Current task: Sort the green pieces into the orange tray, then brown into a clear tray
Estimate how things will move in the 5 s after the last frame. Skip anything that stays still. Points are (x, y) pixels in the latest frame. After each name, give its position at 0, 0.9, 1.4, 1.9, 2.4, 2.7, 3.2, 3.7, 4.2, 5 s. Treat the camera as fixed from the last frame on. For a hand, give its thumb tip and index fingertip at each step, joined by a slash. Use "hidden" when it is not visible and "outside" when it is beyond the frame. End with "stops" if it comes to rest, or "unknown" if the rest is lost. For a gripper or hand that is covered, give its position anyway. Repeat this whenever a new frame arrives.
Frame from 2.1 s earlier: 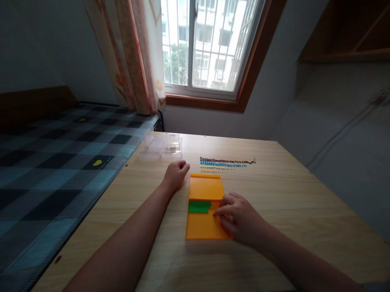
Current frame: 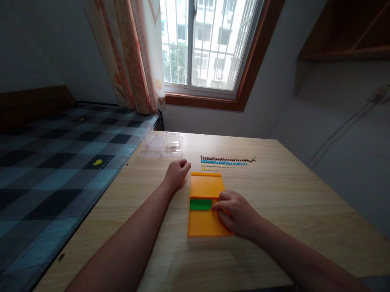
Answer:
small green piece: (255, 157) (255, 157) (255, 157) (255, 157) (255, 157) (255, 157) (254, 154) (254, 155) (258, 155) (214, 204)
right hand: (220, 211)/(211, 212) (220, 213)/(209, 213) (221, 210)/(211, 211) (220, 209)/(211, 211) (263, 163)/(257, 159) (259, 155)/(261, 153) (254, 151)/(256, 149) (254, 152)/(255, 150) (257, 150)/(259, 148) (216, 205)/(214, 208)

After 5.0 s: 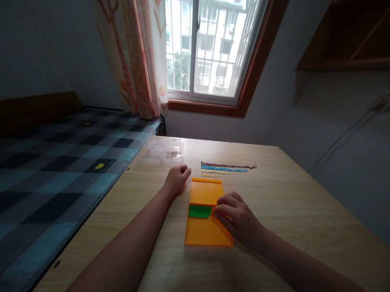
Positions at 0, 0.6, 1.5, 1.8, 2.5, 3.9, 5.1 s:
small green piece: (214, 213) (212, 222) (212, 222) (213, 222) (210, 220) (210, 218) hidden
right hand: (215, 213)/(213, 217) (216, 215)/(212, 218) (220, 218)/(214, 220) (219, 225)/(213, 228) (217, 224)/(211, 226) (215, 220)/(211, 225) (258, 162)/(260, 159)

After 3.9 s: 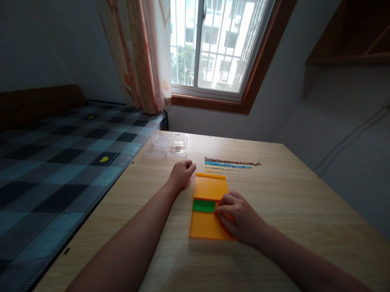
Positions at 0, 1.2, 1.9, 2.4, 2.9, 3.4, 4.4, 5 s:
small green piece: (260, 160) (260, 160) (259, 159) (261, 158) (268, 158) (216, 210) (215, 213) (215, 215)
right hand: (219, 214)/(215, 219) (262, 159)/(264, 156) (260, 156)/(262, 154) (261, 155)/(263, 153) (268, 155)/(270, 154) (218, 210)/(217, 213) (218, 212)/(218, 217) (219, 220)/(218, 225)

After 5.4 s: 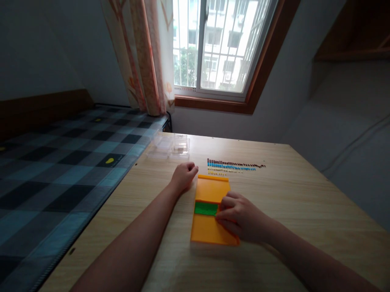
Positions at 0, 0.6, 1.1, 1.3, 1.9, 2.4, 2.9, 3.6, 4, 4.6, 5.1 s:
right hand: (219, 219)/(219, 225) (219, 220)/(219, 226) (219, 218)/(218, 223) (219, 218)/(218, 223) (219, 216)/(218, 221) (220, 215)/(218, 220) (223, 210)/(220, 214) (221, 215)/(219, 220) (221, 213)/(220, 219) (262, 167)/(259, 166) (276, 161)/(276, 162)

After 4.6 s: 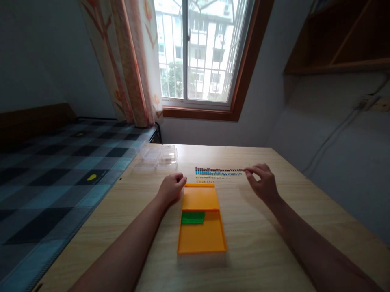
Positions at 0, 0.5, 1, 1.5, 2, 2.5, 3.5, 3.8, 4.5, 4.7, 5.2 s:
small green piece: hidden (248, 165) (248, 165) (247, 165) (246, 164) (252, 162) (207, 230) (212, 235) (210, 230) (217, 215) (227, 211)
right hand: (246, 172)/(244, 172) (261, 165)/(261, 166) (251, 165)/(253, 163) (249, 164)/(251, 163) (248, 162)/(250, 160) (252, 159)/(253, 157) (213, 233)/(213, 238) (217, 223)/(216, 230) (211, 229)/(211, 236) (215, 219)/(215, 218) (227, 213)/(225, 215)

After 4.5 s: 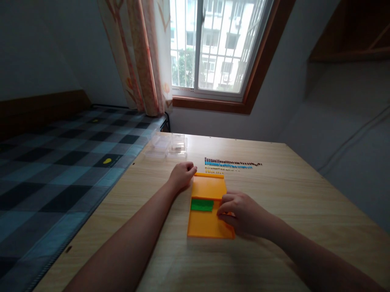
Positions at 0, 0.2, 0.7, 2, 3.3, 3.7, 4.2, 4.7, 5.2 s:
small green piece: (218, 217) (227, 202) (239, 200) (220, 215) (214, 211) stops
right hand: (219, 216)/(219, 222) (226, 206)/(225, 206) (239, 201)/(237, 203) (232, 216)/(222, 221) (225, 217)/(215, 218) (225, 216)/(215, 218) (224, 214)/(215, 217) stops

